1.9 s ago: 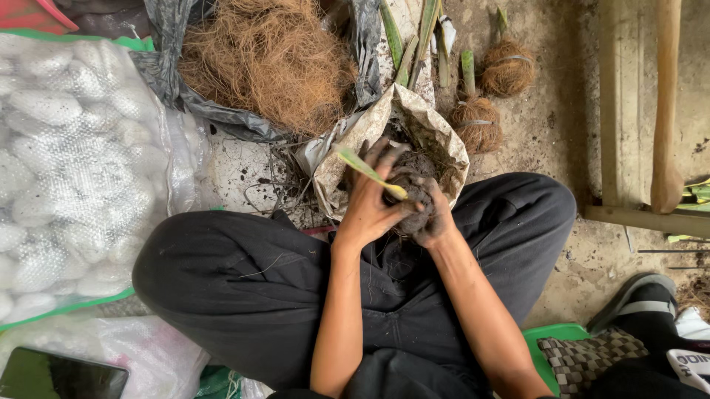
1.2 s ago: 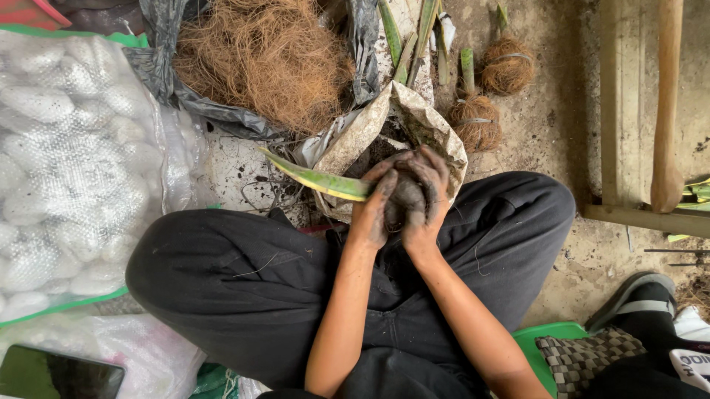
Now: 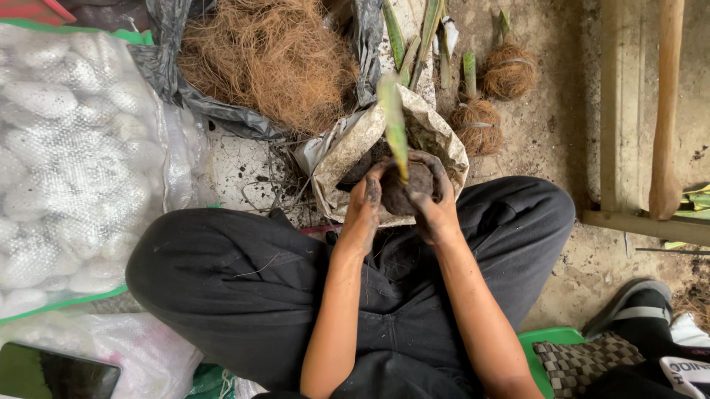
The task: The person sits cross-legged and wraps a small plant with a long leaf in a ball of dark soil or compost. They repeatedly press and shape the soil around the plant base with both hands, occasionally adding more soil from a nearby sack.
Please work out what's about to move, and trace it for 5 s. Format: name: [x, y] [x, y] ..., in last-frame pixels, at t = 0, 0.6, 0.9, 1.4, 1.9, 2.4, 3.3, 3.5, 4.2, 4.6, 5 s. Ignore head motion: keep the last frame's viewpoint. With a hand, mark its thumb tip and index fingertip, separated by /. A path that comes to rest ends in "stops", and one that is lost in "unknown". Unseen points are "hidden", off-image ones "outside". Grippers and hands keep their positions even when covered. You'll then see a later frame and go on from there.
soil ball with long-leaf plant: [404, 188] [403, 190] [405, 189] [414, 183] [419, 188] [404, 194] [416, 190] [412, 192] [419, 186] [404, 187] [409, 203]
left hand: [373, 183]/[397, 163] [405, 190]/[401, 170] [405, 182]/[400, 169] [421, 181]/[412, 165] [435, 212]/[416, 162] [406, 189]/[402, 175] [419, 199]/[406, 163] [412, 190]/[396, 162] [418, 202]/[394, 162] [415, 192]/[400, 162] [403, 184]/[408, 178]
right hand: [412, 192]/[412, 154] [430, 186]/[425, 159] [447, 176]/[428, 159] [451, 168]/[433, 156] [452, 168]/[433, 150] [440, 166]/[415, 154] [468, 176]/[428, 150] [442, 178]/[435, 156] [476, 185]/[444, 149] [436, 171]/[423, 154] [441, 165]/[417, 141]

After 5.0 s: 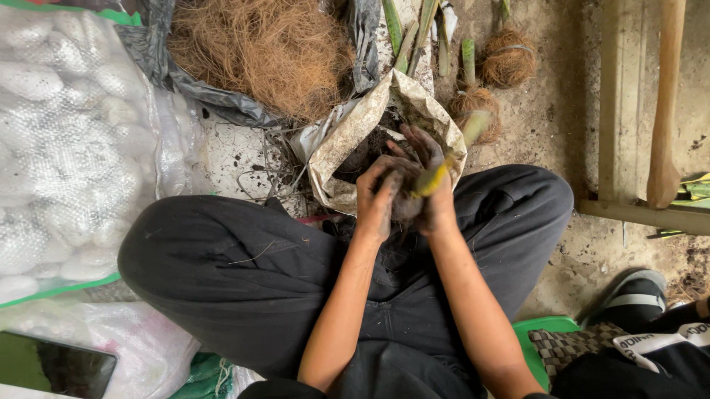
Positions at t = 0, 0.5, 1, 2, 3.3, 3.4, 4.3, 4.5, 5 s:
soil ball with long-leaf plant: [406, 193] [410, 192] [398, 178] [412, 181] [396, 185] [404, 189] [401, 186] [404, 191] [398, 178]
left hand: [400, 174]/[405, 167] [377, 160]/[364, 144] [394, 161]/[390, 152] [404, 164]/[405, 147] [377, 166]/[370, 161] [395, 171]/[406, 167] [387, 162]/[393, 157] [398, 168]/[409, 163] [371, 159]/[390, 149]
right hand: [439, 153]/[415, 130] [430, 163]/[417, 157] [464, 166]/[432, 131] [432, 179]/[417, 160] [463, 177]/[429, 126] [472, 165]/[427, 126] [400, 180]/[408, 141] [439, 156]/[424, 127] [412, 185]/[397, 169]

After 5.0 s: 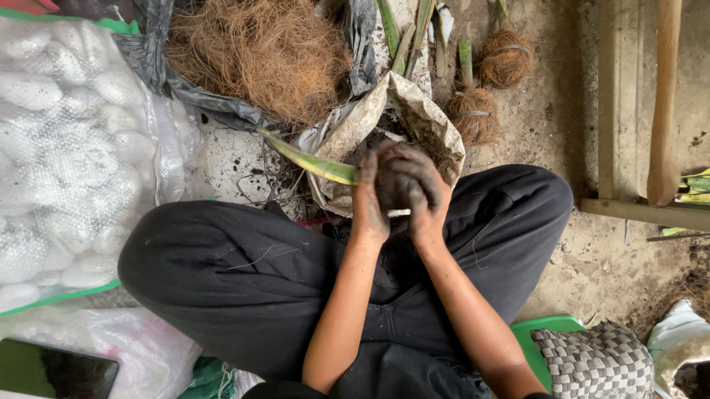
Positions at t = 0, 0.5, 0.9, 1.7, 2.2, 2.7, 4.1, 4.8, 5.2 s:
soil ball with long-leaf plant: [397, 180] [405, 194] [399, 197] [401, 201] [397, 183] [395, 182] [405, 181] [406, 187] [400, 193]
left hand: [370, 161]/[389, 150] [400, 177]/[392, 148] [376, 171]/[387, 160] [384, 178]/[369, 144] [372, 163]/[383, 154] [377, 160]/[384, 153] [399, 168]/[394, 150] [404, 166]/[398, 140] [378, 175]/[385, 165]
right hand: [411, 186]/[396, 171] [419, 176]/[394, 160] [406, 196]/[394, 178] [408, 184]/[391, 178] [395, 193]/[397, 146] [385, 196]/[388, 157] [428, 164]/[428, 142] [431, 166]/[402, 152] [422, 187]/[401, 172]

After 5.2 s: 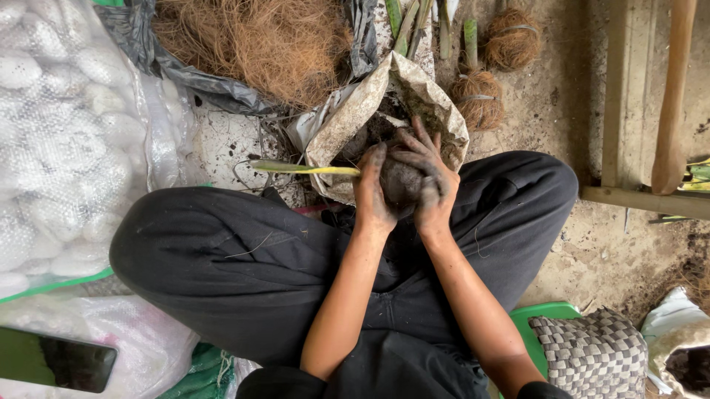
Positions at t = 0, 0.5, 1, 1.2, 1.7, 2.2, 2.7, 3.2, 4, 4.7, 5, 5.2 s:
left hand: [377, 162]/[384, 151] [414, 164]/[396, 135] [380, 156]/[388, 144] [388, 155]/[395, 149] [408, 157]/[382, 122] [369, 145]/[381, 135] [370, 146]/[379, 136] [361, 143]/[380, 135] [382, 157]/[387, 147] [396, 150]/[386, 130] [383, 159]/[389, 151] [399, 163]/[407, 145]
right hand: [423, 174]/[401, 159] [422, 159]/[396, 143] [406, 175]/[397, 157] [444, 151]/[416, 126] [419, 159]/[399, 157] [385, 194]/[388, 147] [389, 188]/[398, 147] [375, 202]/[386, 148] [415, 163]/[413, 131] [419, 165]/[408, 150] [414, 169]/[400, 150] [457, 152]/[420, 126]

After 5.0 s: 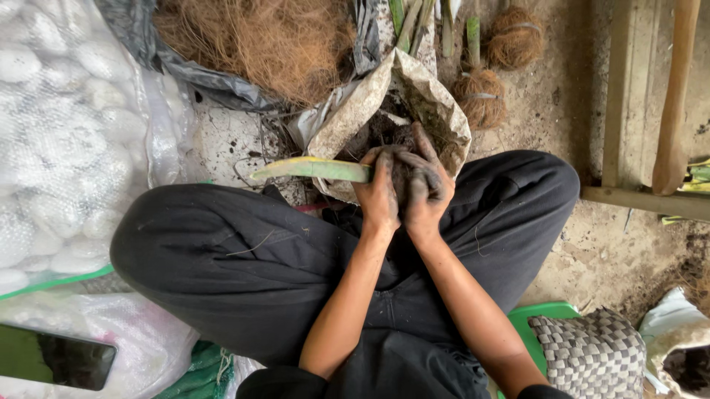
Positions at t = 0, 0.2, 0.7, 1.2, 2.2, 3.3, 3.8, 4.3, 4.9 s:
left hand: [384, 157]/[390, 149] [401, 161]/[408, 144] [372, 150]/[393, 141] [417, 169]/[422, 160] [382, 157]/[380, 149] [380, 155]/[380, 152] [423, 180]/[390, 118] [400, 155]/[396, 144] [428, 167]/[372, 118]
right hand: [415, 168]/[402, 149] [459, 152]/[422, 125] [429, 181]/[404, 158] [449, 148]/[416, 129] [439, 168]/[405, 138] [428, 187]/[414, 137] [430, 170]/[404, 133] [429, 190]/[412, 144] [418, 165]/[400, 150]

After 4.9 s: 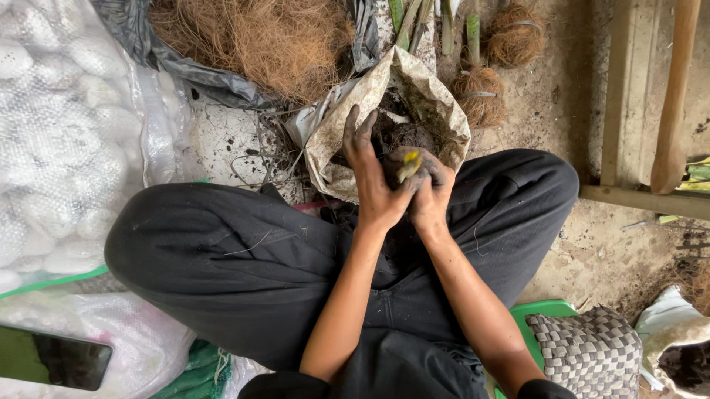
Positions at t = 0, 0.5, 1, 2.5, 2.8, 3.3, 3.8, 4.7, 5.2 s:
soil ball with long-leaf plant: [405, 173] [402, 172] [408, 182] [404, 171] [405, 177] [372, 171] [342, 167] [392, 165] [393, 166]
handful of dark soil: hidden hidden hidden hidden hidden [415, 147] [410, 146] [438, 146] [417, 153]
left hand: [427, 166]/[370, 116] [405, 158]/[404, 145] [407, 156]/[387, 141] [380, 151]/[395, 140] [398, 166]/[390, 134] [344, 149]/[363, 140] [312, 148]/[320, 139] [361, 148]/[359, 131] [393, 154]/[386, 148]
right hand: [417, 164]/[399, 149] [437, 161]/[430, 119] [421, 155]/[399, 141] [430, 171]/[412, 138] [461, 157]/[404, 131] [446, 144]/[436, 117] [395, 170]/[405, 136] [440, 156]/[446, 139] [419, 185]/[406, 150]

